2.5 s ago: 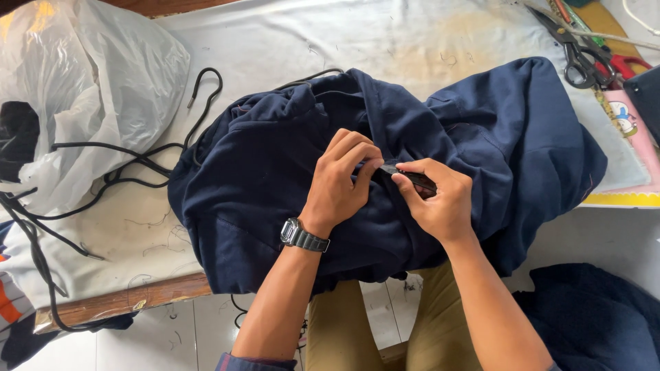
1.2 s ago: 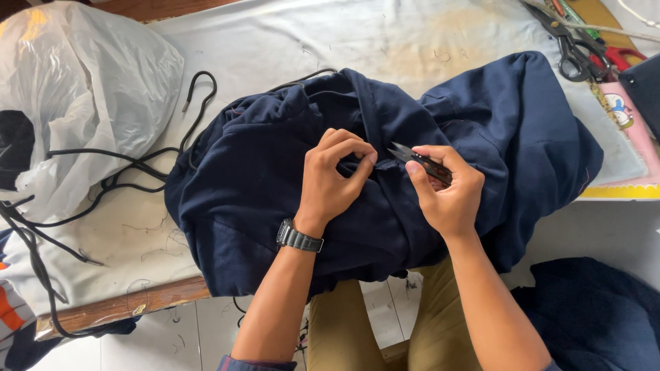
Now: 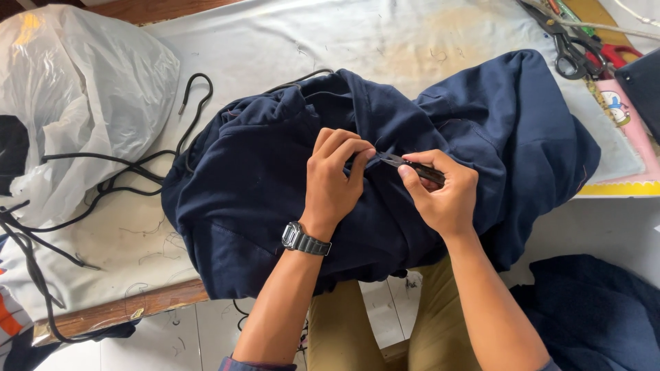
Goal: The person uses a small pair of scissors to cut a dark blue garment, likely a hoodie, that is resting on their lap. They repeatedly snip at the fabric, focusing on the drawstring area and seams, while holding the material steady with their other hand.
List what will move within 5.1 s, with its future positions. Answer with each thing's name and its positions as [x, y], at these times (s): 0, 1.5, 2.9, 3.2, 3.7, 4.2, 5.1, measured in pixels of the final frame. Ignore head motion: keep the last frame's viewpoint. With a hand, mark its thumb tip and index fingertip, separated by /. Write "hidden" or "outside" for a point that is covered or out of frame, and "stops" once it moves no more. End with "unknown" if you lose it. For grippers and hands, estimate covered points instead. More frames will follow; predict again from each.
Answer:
left hand: [373, 143]/[372, 149] [385, 150]/[382, 156] [385, 150]/[386, 157] [384, 153]/[383, 158] [377, 151]/[374, 155] stops
right hand: [403, 163]/[404, 162] [397, 165]/[401, 161] [390, 170]/[398, 165] [393, 167]/[399, 166] [391, 168]/[400, 163] stops

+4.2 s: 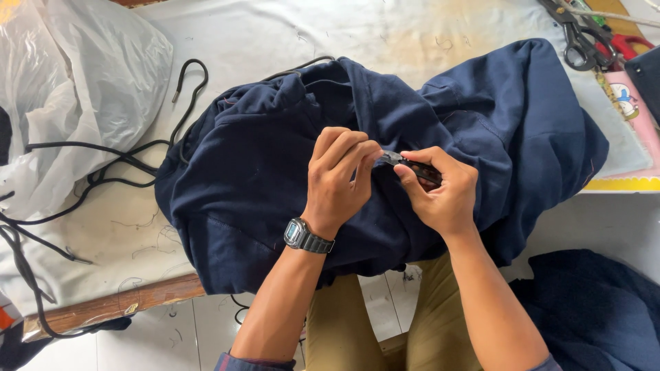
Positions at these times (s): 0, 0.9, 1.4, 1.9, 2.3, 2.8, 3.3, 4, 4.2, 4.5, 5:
navy blue hoodie: [375, 182] [375, 182] [372, 182] [372, 182] [379, 185] [384, 187] [377, 184] [368, 176] [364, 175] [367, 175] [371, 175]
small black thread snips: [411, 166] [410, 169] [429, 153] [421, 157] [422, 154] [429, 151] [430, 153] [388, 99] [382, 105] stops
left hand: [381, 145]/[380, 148] [382, 146]/[380, 150] [302, 128]/[308, 138] [448, 358]/[466, 349] [377, 177]/[370, 165] [386, 129]/[379, 93] [359, 82]/[355, 92] [341, 71]/[333, 86] [341, 71]/[334, 87] stops
right hand: [397, 163]/[404, 159] [395, 166]/[403, 163] [419, 148]/[423, 146] [413, 156]/[415, 151] [411, 153]/[415, 151] [418, 148]/[422, 146] [419, 149]/[422, 146] [377, 96]/[383, 95] [370, 102]/[375, 100] [367, 103]/[374, 98] [364, 105]/[373, 100]

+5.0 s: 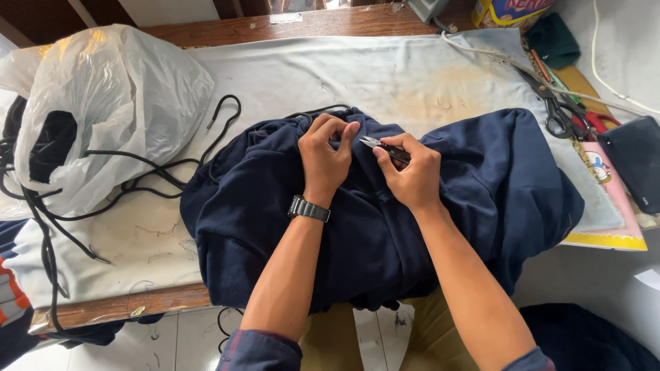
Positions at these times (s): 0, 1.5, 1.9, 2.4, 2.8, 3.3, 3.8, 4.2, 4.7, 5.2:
small black thread snips: [387, 148] [404, 145] [391, 148] [390, 149] [402, 149] [424, 136] [424, 133] [409, 137] [417, 134] [379, 159]
left hand: [358, 121]/[352, 135] [369, 136]/[368, 137] [362, 128]/[359, 132] [362, 127]/[357, 134] [359, 125]/[355, 134] [381, 132]/[370, 146] [382, 136]/[373, 115] [387, 146]/[393, 142] [377, 132]/[372, 139] [331, 121]/[338, 107]
right hand: [374, 148]/[381, 145] [392, 139]/[396, 141] [381, 146]/[386, 144] [378, 149]/[383, 145] [388, 144]/[391, 144] [419, 130]/[423, 132] [412, 130]/[419, 128] [397, 136]/[405, 130] [409, 132]/[416, 129] [367, 159]/[371, 148]

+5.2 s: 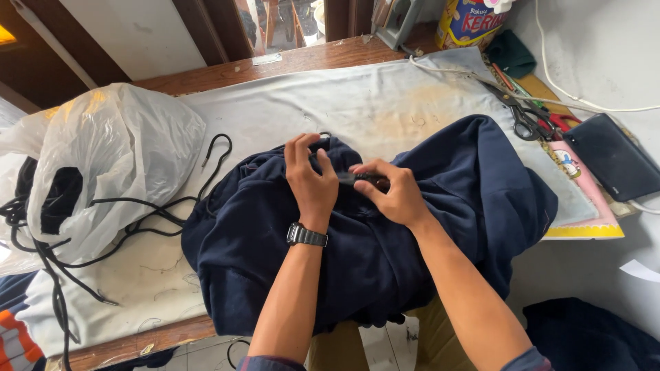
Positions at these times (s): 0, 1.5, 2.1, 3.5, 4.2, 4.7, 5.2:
navy blue hoodie: [364, 227] [368, 232] [368, 232] [346, 234] [342, 234] [346, 229] [341, 226]
small black thread snips: [363, 179] [404, 153] [436, 156] [457, 133] [466, 134] [469, 131] [456, 131]
left hand: [314, 150]/[319, 137] [351, 164]/[347, 165] [391, 227]/[382, 197] [453, 265]/[458, 231] [396, 288]/[365, 252] [297, 233]/[263, 223] [317, 187]/[310, 159]
right hand: [352, 181]/[354, 170] [395, 148]/[398, 147] [429, 142]/[424, 140] [458, 129]/[454, 132] [466, 127]/[462, 130] [465, 126]/[467, 135] [451, 129]/[456, 131]

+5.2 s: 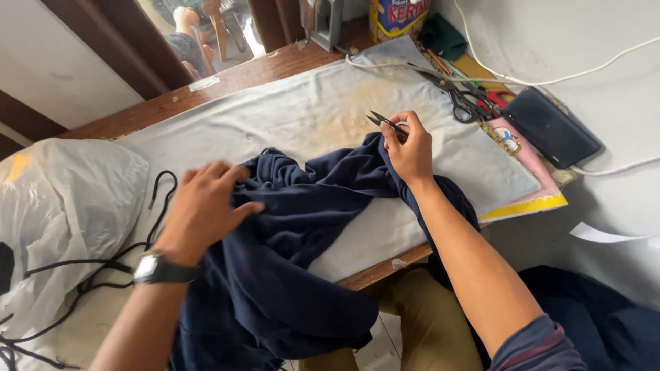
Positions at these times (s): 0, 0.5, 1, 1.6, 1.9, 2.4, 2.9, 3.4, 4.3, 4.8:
navy blue hoodie: [287, 242] [270, 242] [268, 248] [279, 243] [280, 245] [283, 244] [282, 243] [280, 242] [274, 242] [285, 241]
small black thread snips: [390, 125] [388, 123] [391, 125] [393, 123] [391, 127] [392, 127] [392, 125] [392, 125] [312, 192] [313, 189]
left hand: [259, 206]/[246, 180] [276, 175]/[276, 180] [254, 199]/[252, 203] [264, 209]/[265, 200] [264, 198]/[266, 202] [269, 209]/[271, 212] [269, 213]/[271, 204] [269, 197]/[270, 201] [260, 180]/[261, 187] [236, 167]/[231, 186]
right hand: [384, 123]/[391, 125] [384, 123]/[391, 125] [386, 124]/[392, 126] [388, 122]/[394, 125] [386, 125]/[393, 128] [386, 125]/[393, 127] [386, 126]/[394, 127] [386, 125]/[392, 127] [310, 186]/[311, 186] [310, 184]/[312, 185]

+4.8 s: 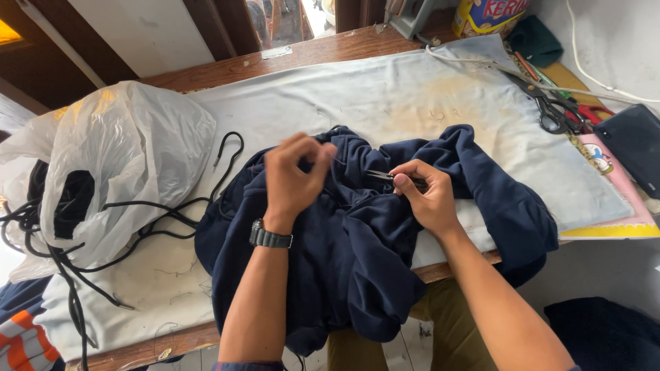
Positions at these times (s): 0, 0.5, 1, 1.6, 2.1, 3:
small black thread snips: [395, 178] [440, 149] [456, 158] [429, 150] [445, 153] [451, 152]
left hand: [330, 142]/[320, 160] [413, 210]/[396, 185] [394, 186]/[400, 166] [424, 203]/[429, 201] [431, 236]/[435, 208] [399, 206]/[372, 222]
right hand: [395, 173]/[392, 174] [450, 154]/[431, 154] [466, 152]/[448, 150] [448, 155]/[425, 154] [461, 154]/[441, 153] [466, 143]/[446, 153]

